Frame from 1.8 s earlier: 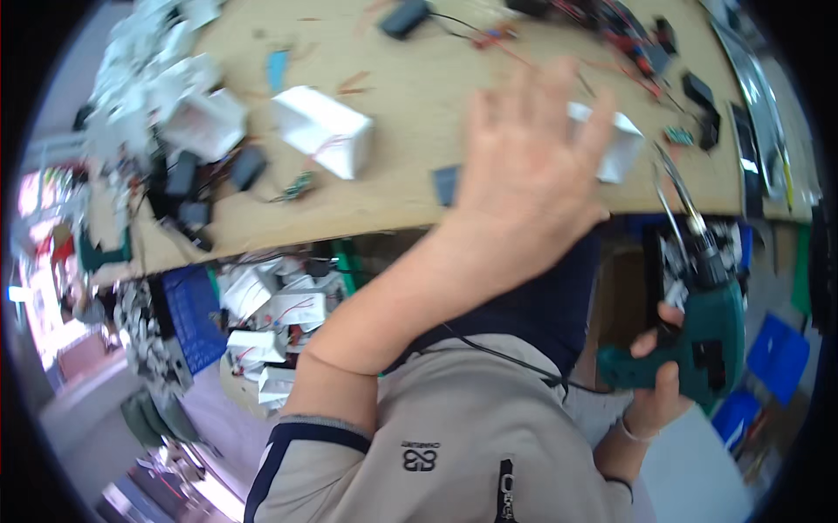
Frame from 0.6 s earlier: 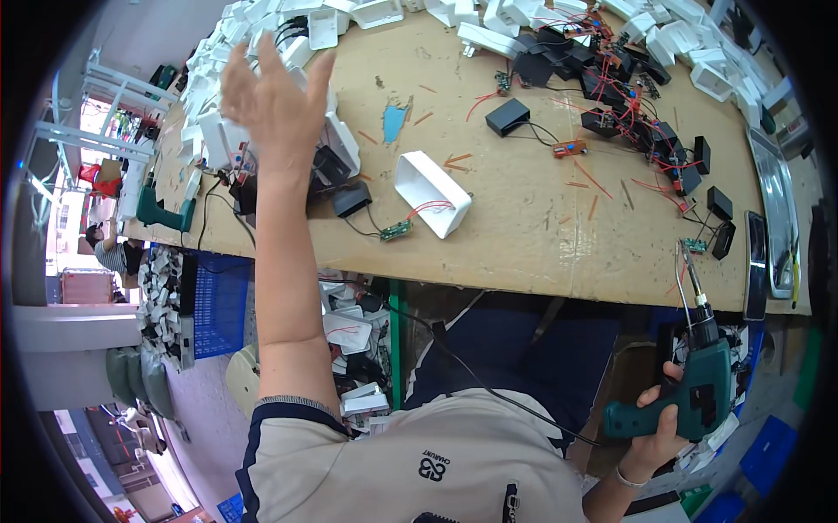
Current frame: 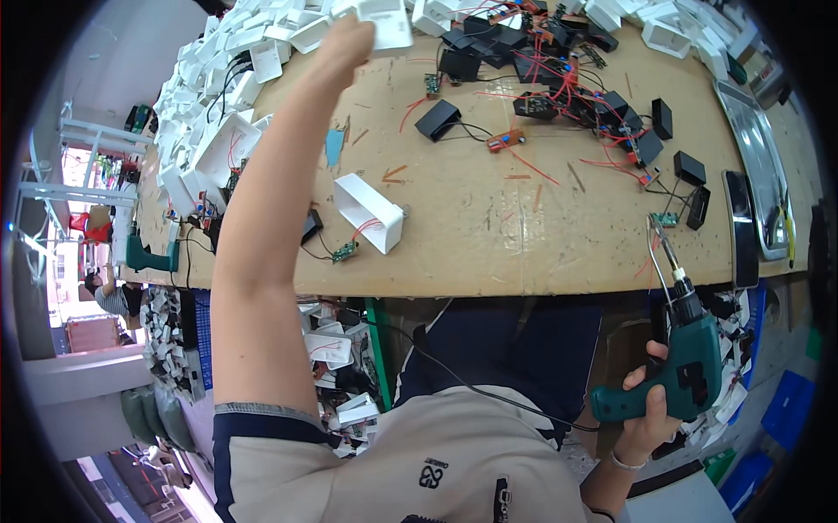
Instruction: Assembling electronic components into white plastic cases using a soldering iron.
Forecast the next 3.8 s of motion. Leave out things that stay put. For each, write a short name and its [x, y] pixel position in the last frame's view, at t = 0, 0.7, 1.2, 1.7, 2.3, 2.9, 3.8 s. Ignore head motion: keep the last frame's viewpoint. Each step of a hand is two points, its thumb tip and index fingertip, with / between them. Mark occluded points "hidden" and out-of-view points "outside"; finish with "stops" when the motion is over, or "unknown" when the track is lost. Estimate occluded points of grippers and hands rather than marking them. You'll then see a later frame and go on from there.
green soldering gun: [689, 363] [691, 387] [701, 387] [706, 372] [640, 227] [652, 188] [688, 255]
white plastic case: [385, 25] [560, 239] stops
wired circuit board with black box: hidden hidden [628, 142] [533, 130] [488, 178] [514, 147] hidden
left hand: [365, 31]/[370, 31] [569, 206]/[577, 172] [628, 130]/[630, 120] outside [437, 112]/[468, 98] [544, 174]/[554, 154] outside
right hand: [660, 386]/[684, 339] [660, 409]/[692, 359] [672, 406]/[700, 357] [676, 397]/[704, 342] [668, 247]/[599, 184] [675, 214]/[614, 146] [694, 294]/[670, 215]

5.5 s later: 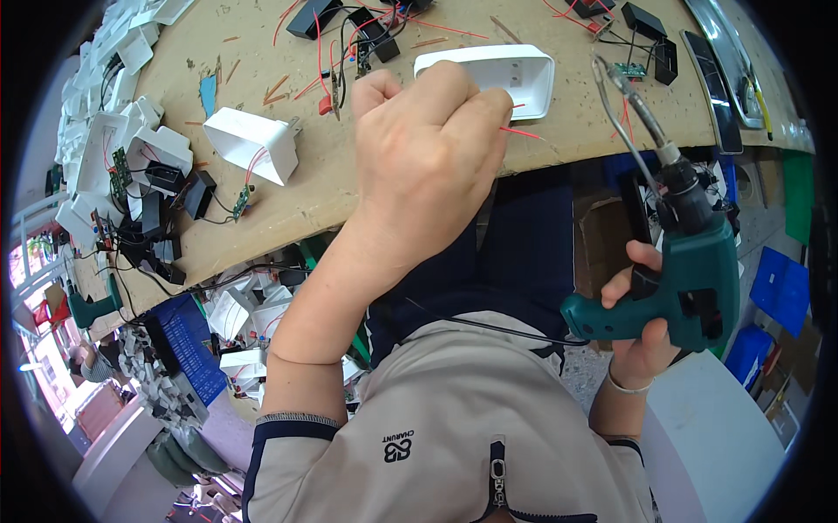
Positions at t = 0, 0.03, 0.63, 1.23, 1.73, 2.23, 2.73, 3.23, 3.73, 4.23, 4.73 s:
green soldering gun: [694, 277] [692, 281] [644, 290] [635, 276] [633, 255] [638, 247] [638, 246] [640, 250] [643, 247] [715, 289] [644, 116]
white plastic case: [491, 81] [491, 81] [509, 80] [510, 80] [512, 79] [517, 79] [515, 80] [508, 80] [511, 79] [504, 76] [513, 76]
wired circuit board with black box: [504, 128] [504, 128] [506, 91] [516, 83] [521, 79] [527, 80] [526, 79] [521, 77] [524, 76] [518, 75] [524, 87]
left hand: [493, 121]/[495, 114] [490, 121]/[494, 115] [526, 70]/[519, 68] [524, 68]/[513, 67] [517, 75]/[505, 75] [509, 85]/[501, 82] [500, 93]/[492, 86] [520, 64]/[505, 63] [518, 65]/[507, 64] [504, 70]/[495, 70] [494, 98]/[490, 94]
right hand: [669, 325]/[662, 228] [659, 331]/[659, 236] [595, 335]/[612, 264] [580, 329]/[608, 255] [578, 303]/[602, 239] [581, 301]/[607, 249] [580, 300]/[609, 246] [588, 302]/[617, 240] [591, 302]/[618, 237] [662, 351]/[672, 237] [681, 159]/[596, 69]

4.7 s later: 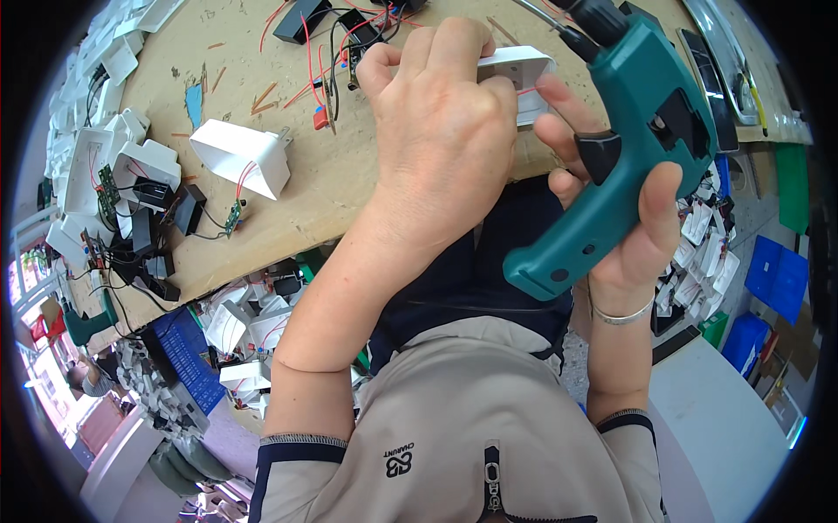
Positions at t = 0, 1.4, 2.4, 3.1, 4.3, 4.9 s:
green soldering gun: [648, 124] [679, 275] [661, 237] stops
wired circuit board with black box: [522, 92] [496, 185] stops
left hand: [491, 104]/[487, 99] [488, 85]/[498, 81] stops
right hand: [686, 172]/[597, 74] [648, 336]/[649, 245] [622, 290]/[628, 221] [621, 290]/[629, 230] [617, 292]/[631, 230] [619, 298]/[636, 219]

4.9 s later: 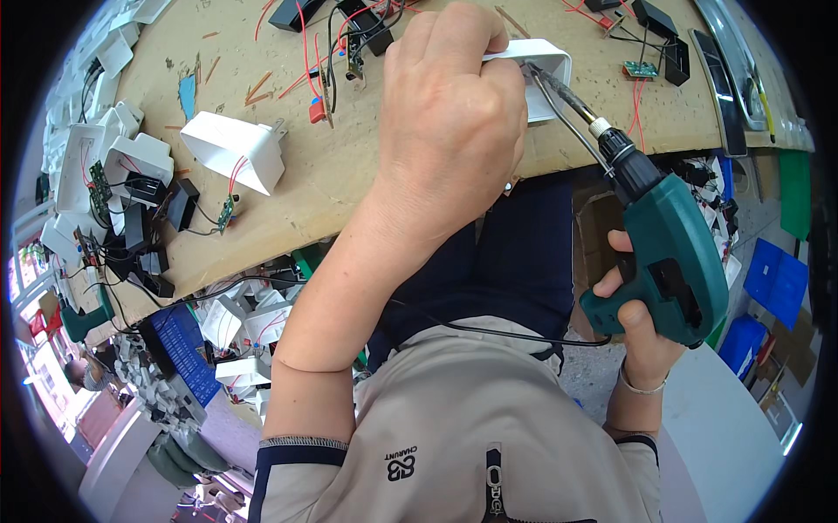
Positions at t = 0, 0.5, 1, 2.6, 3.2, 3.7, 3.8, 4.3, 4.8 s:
green soldering gun: [672, 251] [677, 256] [678, 246] [680, 244] [679, 264] [701, 288] [707, 289] [724, 284] [719, 267]
white plastic case: [526, 78] [526, 78] [524, 79] [528, 76] [524, 75] [529, 78] [530, 81] [169, 270] hidden
wired circuit board with black box: [507, 187] [508, 187] [508, 188] [511, 187] [508, 185] [513, 189] [511, 188] [244, 363] [82, 194]
left hand: [501, 75]/[504, 76] [501, 74]/[500, 76] [501, 73]/[499, 76] [502, 71]/[501, 74] [499, 71]/[495, 75] [539, 52]/[537, 49] [514, 78]/[515, 72] [162, 295]/[143, 294] [59, 173]/[62, 176]
right hand: [627, 306]/[646, 222] [637, 311]/[652, 223] [643, 301]/[653, 219] [646, 300]/[655, 223] [643, 321]/[656, 235] [667, 348]/[680, 253] [672, 349]/[683, 254] [710, 346]/[683, 265] [704, 320]/[684, 243]

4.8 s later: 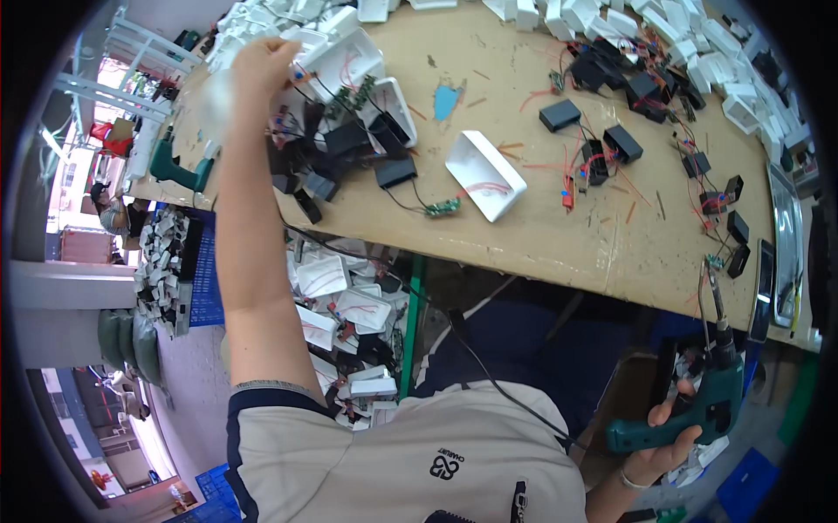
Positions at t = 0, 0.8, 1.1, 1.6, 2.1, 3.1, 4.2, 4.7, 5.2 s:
green soldering gun: [716, 399] [716, 385] [714, 375] [720, 377] [727, 392] [726, 374] [720, 298] stops
white plastic case: hidden hidden hidden [549, 21] [655, 231] [658, 238] [656, 238] stops
wired circuit board with black box: hidden [626, 143] [626, 143] [626, 143] [626, 143] [619, 143] [604, 104] [587, 164] [563, 227]
left hand: [299, 39]/[292, 45] [548, 23]/[541, 13] [545, 18]/[521, 4] [581, 52]/[577, 16] [681, 280]/[688, 246] [565, 143]/[546, 139] outside [655, 215]/[666, 207] [664, 268]/[671, 264]
right hand: [696, 432]/[698, 381] [699, 419]/[704, 370] [701, 403]/[705, 361] [704, 407]/[706, 360] [706, 428]/[716, 371] [708, 415]/[714, 352] [716, 317]/[708, 268] [720, 311]/[707, 265] [723, 315]/[709, 260]

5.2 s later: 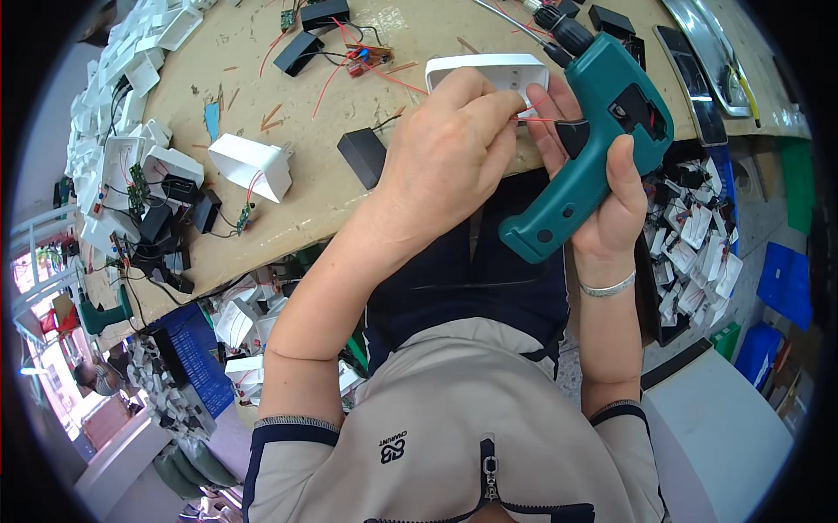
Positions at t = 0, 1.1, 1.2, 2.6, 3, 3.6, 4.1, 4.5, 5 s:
green soldering gun: [615, 107] [682, 259] [680, 262] [641, 231] [643, 232] [640, 233] [643, 236] [644, 233] [664, 266]
white plastic case: [487, 84] [509, 90] stops
wired circuit board with black box: [364, 154] [352, 168] [353, 167] [357, 161] stops
left hand: [510, 120]/[516, 109] [489, 107]/[496, 98] [490, 104]/[497, 96] [495, 94]/[499, 92] [497, 93]/[500, 90] [499, 87]/[503, 88] [503, 84]/[504, 87] stops
right hand: [634, 136]/[580, 75] [655, 316]/[661, 228] [650, 316]/[657, 231] [602, 274]/[617, 217] [600, 275]/[617, 226] [599, 277]/[616, 230] [607, 281]/[621, 222] [606, 281]/[620, 222] [625, 318]/[636, 247]

